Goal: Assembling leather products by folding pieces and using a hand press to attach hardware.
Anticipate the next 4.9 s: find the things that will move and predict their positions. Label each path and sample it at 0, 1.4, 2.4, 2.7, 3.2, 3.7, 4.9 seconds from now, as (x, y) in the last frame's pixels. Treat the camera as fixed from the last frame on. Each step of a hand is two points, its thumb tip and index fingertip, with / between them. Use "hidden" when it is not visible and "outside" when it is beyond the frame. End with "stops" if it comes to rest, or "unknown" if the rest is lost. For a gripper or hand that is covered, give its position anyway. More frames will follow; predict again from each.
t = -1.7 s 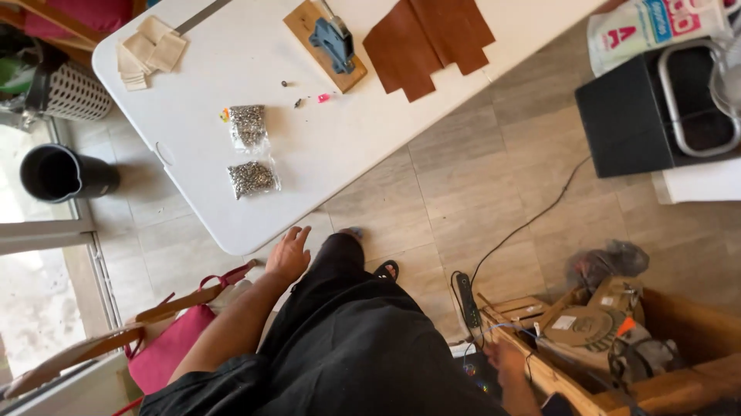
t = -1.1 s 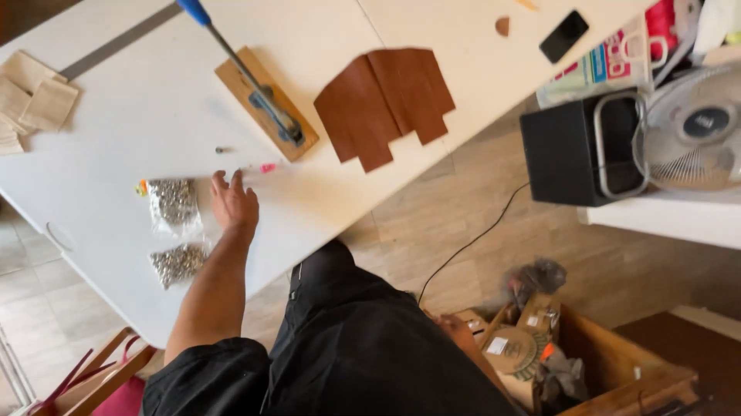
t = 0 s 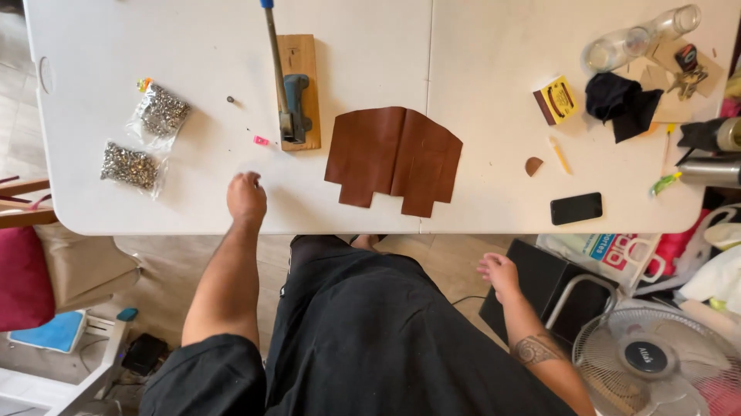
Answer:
clear bag of metal rivets: (161, 114) (161, 114) (168, 103) (185, 123) (177, 125) (171, 128) (179, 132)
left hand: (258, 188)/(258, 180) (185, 223)/(178, 216) (179, 118)/(151, 86) (189, 130)/(168, 117) (204, 156)/(198, 148) (213, 161)/(201, 152) (191, 170)/(190, 155)
right hand: (485, 256)/(486, 255) (438, 196)/(433, 192) (346, 230)/(347, 226) (356, 230)/(357, 225) (375, 234)/(377, 229) (384, 237)/(386, 231) (379, 257)/(386, 252)

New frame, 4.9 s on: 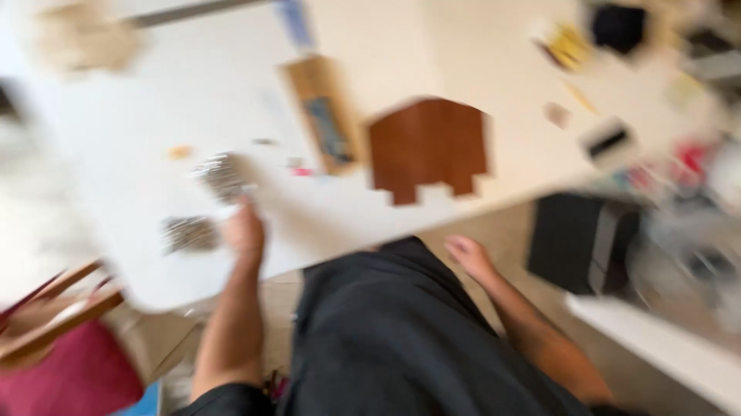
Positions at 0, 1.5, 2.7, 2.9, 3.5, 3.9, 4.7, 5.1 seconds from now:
large brown leather panel: (428, 147) (428, 147) (420, 136) (426, 134) (451, 144) (444, 145) (457, 146) (460, 139)
left hand: (244, 209)/(239, 195) (286, 198)/(278, 199) (481, 126)/(466, 115) (472, 121)/(471, 113) (439, 155)/(433, 144) (429, 161)/(426, 146) (456, 163)/(458, 151) (468, 162)/(472, 153)
right hand: (445, 240)/(447, 233) (398, 227)/(395, 220) (545, 205)/(547, 215) (547, 196)/(547, 204) (506, 167)/(498, 165) (471, 178)/(469, 173) (471, 158)/(476, 154) (479, 158)/(488, 141)

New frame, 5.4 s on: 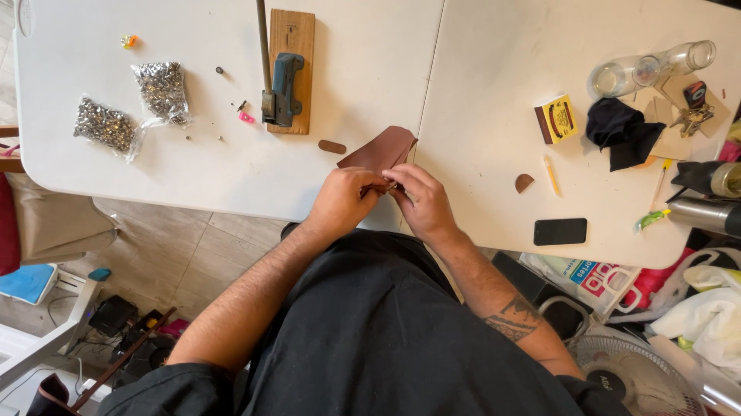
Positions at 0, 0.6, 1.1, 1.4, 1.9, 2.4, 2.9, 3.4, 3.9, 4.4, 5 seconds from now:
large brown leather panel: (380, 157) (379, 165) (378, 168) (379, 167) (377, 175) (382, 171) (383, 171) (385, 174) (396, 164) (379, 188) (347, 211)
left hand: (378, 189)/(386, 186) (374, 195)/(385, 196) (377, 193)/(374, 190) (378, 187)/(376, 182) (375, 181)/(374, 170) (378, 185)/(375, 173) (379, 186)/(377, 178) (386, 191)/(387, 187) (388, 202)/(390, 201) (386, 210)/(385, 212) (367, 238)/(354, 242)
right hand: (385, 189)/(381, 172) (383, 193)/(384, 189) (378, 191)/(383, 181) (382, 185)/(398, 173) (396, 190)/(399, 189) (387, 191)/(390, 190) (387, 189)/(391, 192) (392, 187)/(398, 162) (397, 198)/(395, 176) (386, 203)/(394, 206) (369, 232)/(372, 232)

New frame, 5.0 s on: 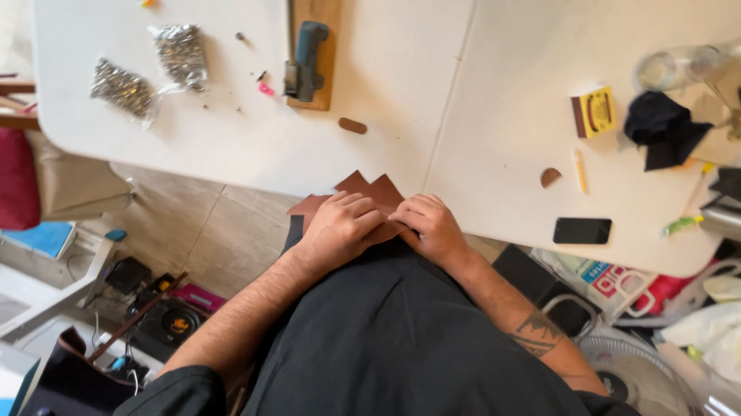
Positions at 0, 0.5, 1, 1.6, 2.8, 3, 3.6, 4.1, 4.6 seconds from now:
large brown leather panel: (368, 196) (361, 203) (309, 212) (217, 221) (235, 217) (248, 215) (264, 214) (271, 204) (273, 167)
small metal rivet: (239, 109) (239, 109) (239, 109) (239, 109) (219, 224) (236, 221) hidden hidden hidden
left hand: (385, 225)/(372, 227) (343, 215)/(347, 212) (280, 224)/(270, 212) (202, 256)/(199, 249) (216, 243)/(203, 238) (232, 238)/(219, 233) (244, 232)/(232, 228) (254, 229)/(241, 227) (264, 233)/(252, 233)
right hand: (389, 218)/(391, 219) (388, 212)/(393, 208) (347, 198)/(352, 188) (252, 132)/(250, 117) (228, 224)/(225, 222) (243, 221)/(241, 219) (262, 211)/(264, 201) (272, 203)/(276, 194) (281, 193)/(287, 189)

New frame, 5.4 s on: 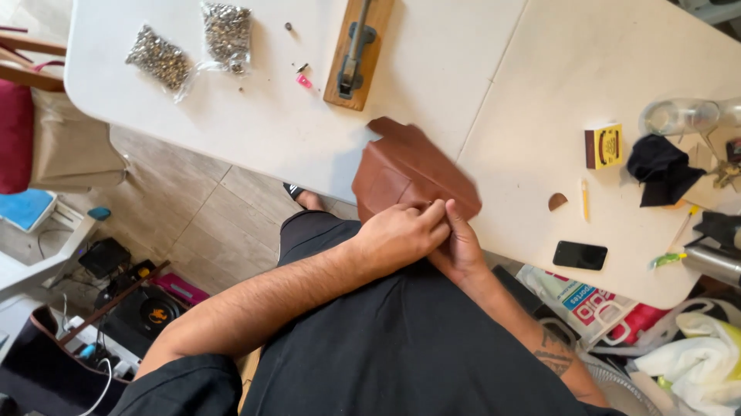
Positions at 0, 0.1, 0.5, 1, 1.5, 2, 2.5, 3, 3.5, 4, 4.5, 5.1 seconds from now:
large brown leather panel: (411, 179) (413, 178) (494, 135) (463, 144) stops
small oval leather strip: (380, 131) (380, 131) (380, 131) (380, 131) (379, 131) (346, 166) (405, 209) (431, 185) stops
left hand: (433, 223)/(436, 226) (452, 224)/(454, 226) (503, 184)/(498, 183) (377, 221)/(374, 222) (294, 243)/(293, 231) (297, 241)/(295, 227) (392, 216)/(393, 210) (400, 207)/(407, 200) (411, 201)/(417, 193) (414, 199)/(421, 189) (422, 193)/(425, 190) (425, 187)/(421, 191)
right hand: (449, 204)/(425, 200) (465, 202)/(445, 199) (518, 169)/(521, 160) (441, 219)/(439, 225) (383, 142)/(387, 133) (345, 172)/(345, 166) (399, 212)/(403, 202) (430, 187)/(434, 182) stops

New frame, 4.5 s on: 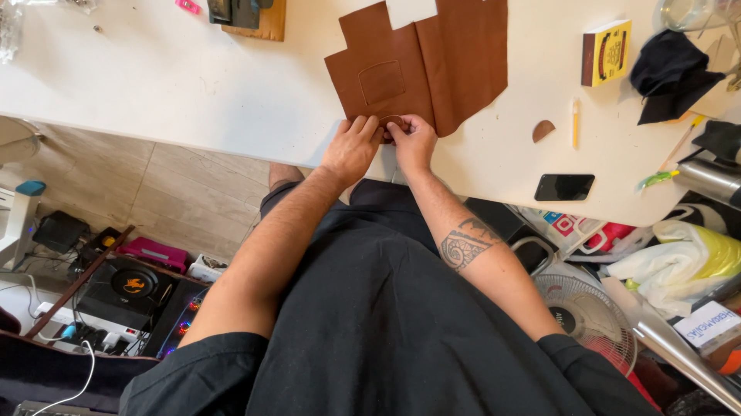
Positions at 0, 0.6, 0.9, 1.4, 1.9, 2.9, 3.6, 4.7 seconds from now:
left hand: (376, 138)/(379, 133) (382, 127)/(378, 132) (381, 121)/(379, 129) (381, 132)/(376, 129) (384, 125)/(374, 129) (385, 124)/(382, 130) (390, 117)/(387, 126) (391, 122)/(393, 121)
right hand: (388, 124)/(391, 120) (390, 125)/(394, 120) (394, 120)/(397, 119) (404, 124)/(409, 121) (386, 128)/(389, 125) (408, 124)/(407, 123) (409, 117)/(406, 119) (411, 121)/(412, 116)

